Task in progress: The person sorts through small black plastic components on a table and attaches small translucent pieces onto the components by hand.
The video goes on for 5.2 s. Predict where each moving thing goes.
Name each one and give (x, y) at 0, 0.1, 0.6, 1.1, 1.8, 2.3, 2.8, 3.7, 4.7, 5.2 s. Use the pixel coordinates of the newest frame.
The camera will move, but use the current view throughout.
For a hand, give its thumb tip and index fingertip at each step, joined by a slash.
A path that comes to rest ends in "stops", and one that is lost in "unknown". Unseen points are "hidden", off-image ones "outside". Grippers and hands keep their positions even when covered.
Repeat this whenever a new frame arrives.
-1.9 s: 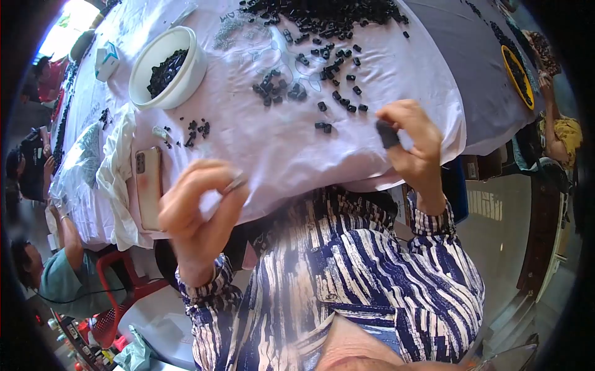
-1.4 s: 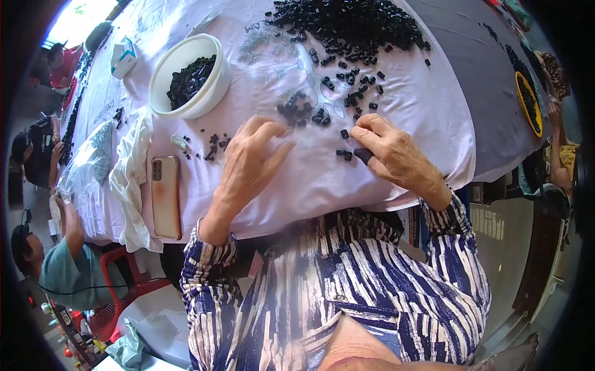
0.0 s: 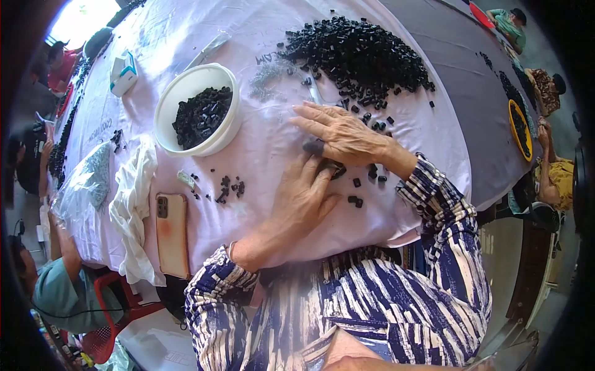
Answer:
left hand: (335, 198)/(330, 167) (336, 205)/(333, 173) (336, 205)/(335, 174) (340, 204)/(343, 172) (340, 209)/(339, 175) (339, 210)/(341, 180) (324, 190)/(320, 170) (320, 195)/(318, 180) (312, 183)/(304, 171) (313, 172)/(314, 168)
right hand: (312, 146)/(295, 117) (322, 164)/(304, 133) (332, 159)/(320, 125) (339, 144)/(332, 105) (365, 179)/(357, 137) (360, 174)/(351, 142) (348, 206)/(338, 168) (348, 161)/(337, 144) (333, 153)/(326, 139) (324, 176)/(322, 160)

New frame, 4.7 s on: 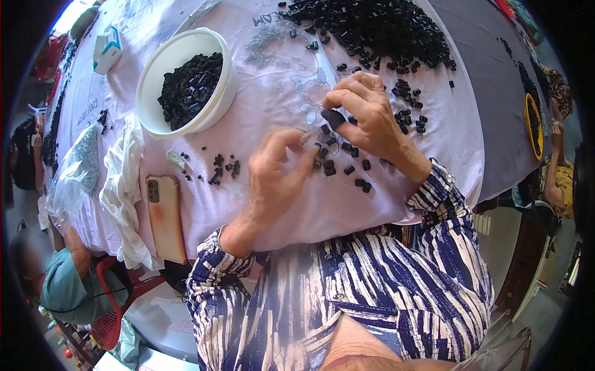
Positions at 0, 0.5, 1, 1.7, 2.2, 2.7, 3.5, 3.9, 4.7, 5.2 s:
small black plastic component: hidden hidden hidden hidden hidden hidden (326, 132) (328, 131) (337, 148) (341, 156)
left hand: (312, 151)/(303, 138) (313, 140)/(314, 135) (321, 147)/(312, 134) (319, 146)/(318, 143) (313, 138)/(306, 138) (303, 128)/(296, 125) (319, 137)/(315, 123) (324, 139)/(321, 122) (334, 156)/(330, 144) (340, 167)/(336, 156)
right hand: (336, 118)/(328, 103) (326, 144)/(324, 126) (330, 137)/(324, 131) (331, 141)/(322, 133) (337, 131)/(327, 121) (364, 117)/(352, 103) (365, 131)/(350, 119) (361, 133)/(353, 122) (359, 151)/(353, 138) (351, 164)/(348, 147)

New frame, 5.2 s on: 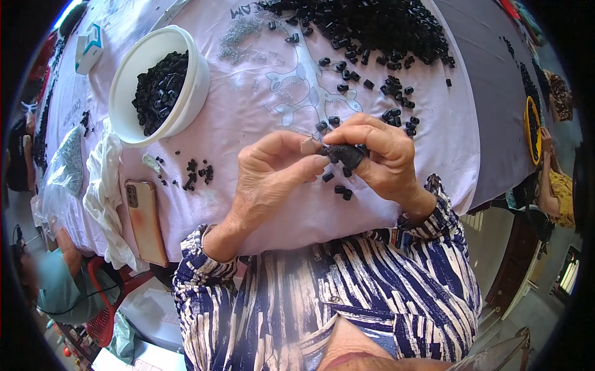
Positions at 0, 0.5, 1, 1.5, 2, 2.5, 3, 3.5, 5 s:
small black plastic component: (323, 150) (321, 152) (320, 154) (293, 124) (283, 112) (282, 103) (295, 113) (315, 133) (351, 166)
left hand: (321, 163)/(317, 151) (315, 157)/(314, 145) (317, 164)/(312, 153) (290, 134)/(282, 129) (283, 122)/(277, 118) (276, 115)/(272, 110) (291, 123)/(284, 119) (312, 141)/(302, 136) (346, 176)/(342, 164)
right hand: (334, 159)/(330, 140) (336, 167)/(318, 138) (385, 100)/(378, 84) (380, 121)/(371, 109) (343, 158)/(333, 145) (317, 179)/(306, 169) (404, 132)/(398, 114) (377, 163)/(369, 153) (373, 176)/(363, 163)

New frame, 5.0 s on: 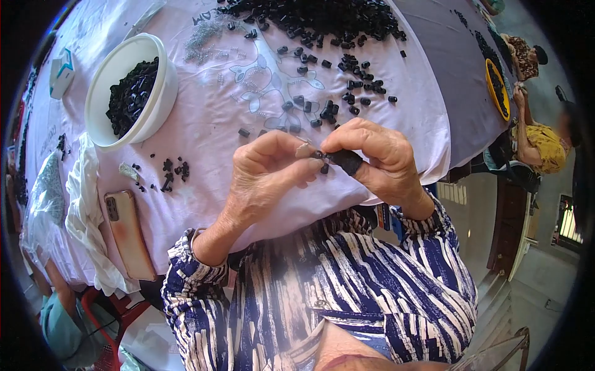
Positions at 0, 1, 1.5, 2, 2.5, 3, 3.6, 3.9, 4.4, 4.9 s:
small black plastic component: (318, 154) (318, 154) (317, 151) (313, 150) (306, 148) (303, 143) (304, 144) (304, 145) (299, 140) (298, 140)
left hand: (314, 165)/(309, 154) (320, 165)/(311, 159) (317, 161)/(310, 153) (313, 162)/(305, 156) (307, 157)/(297, 154) (304, 150)/(297, 148) (304, 152)/(297, 148) (302, 154)/(296, 150) (298, 148)/(293, 142) (297, 146)/(296, 141)
right hand: (342, 161)/(328, 148) (330, 160)/(319, 146) (338, 157)/(325, 141) (336, 162)/(324, 141) (321, 153)/(314, 138) (329, 155)/(312, 136) (317, 145)/(306, 134) (330, 152)/(312, 135) (323, 156)/(309, 134) (316, 159)/(305, 136)

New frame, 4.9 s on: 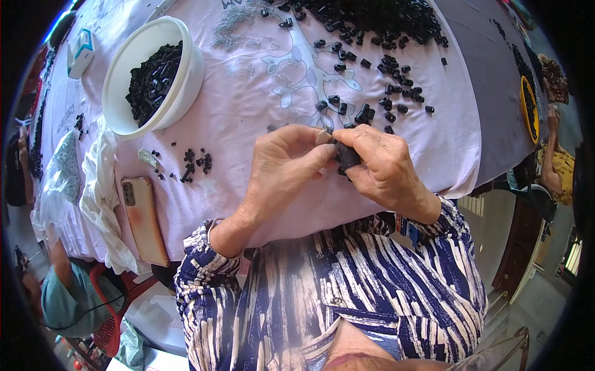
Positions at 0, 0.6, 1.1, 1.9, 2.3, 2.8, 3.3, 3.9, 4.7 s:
small black plastic component: (332, 140) (328, 142) (323, 132) hidden hidden hidden hidden hidden hidden
left hand: (330, 147)/(329, 141) (323, 145)/(326, 146) (312, 129)/(323, 138) (308, 134)/(308, 140) (310, 138)/(307, 143) (312, 141)/(305, 144) (306, 145)/(306, 143) (311, 142)/(309, 149) (315, 141)/(325, 147)
right hand: (348, 162)/(340, 137) (340, 163)/(332, 135) (323, 156)/(325, 117) (320, 162)/(319, 125) (317, 166)/(315, 129) (318, 163)/(315, 131) (319, 163)/(319, 132) (320, 162)/(320, 132) (331, 150)/(327, 125)

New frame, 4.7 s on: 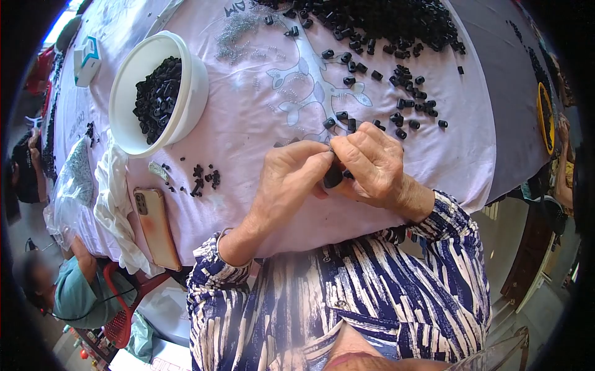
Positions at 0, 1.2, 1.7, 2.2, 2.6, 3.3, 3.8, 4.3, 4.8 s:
left hand: (325, 156)/(336, 160) (329, 158)/(338, 164) (331, 159)/(333, 168) (324, 158)/(329, 156) (330, 159)/(333, 156) (332, 160)/(331, 155) (329, 166)/(327, 158) stops
right hand: (341, 164)/(337, 140) (336, 174)/(339, 146) (334, 179)/(334, 152) (339, 168)/(348, 145) (341, 174)/(342, 144) (346, 168)/(341, 143) (354, 166)/(342, 152) (348, 165)/(339, 148) (352, 168)/(337, 149)

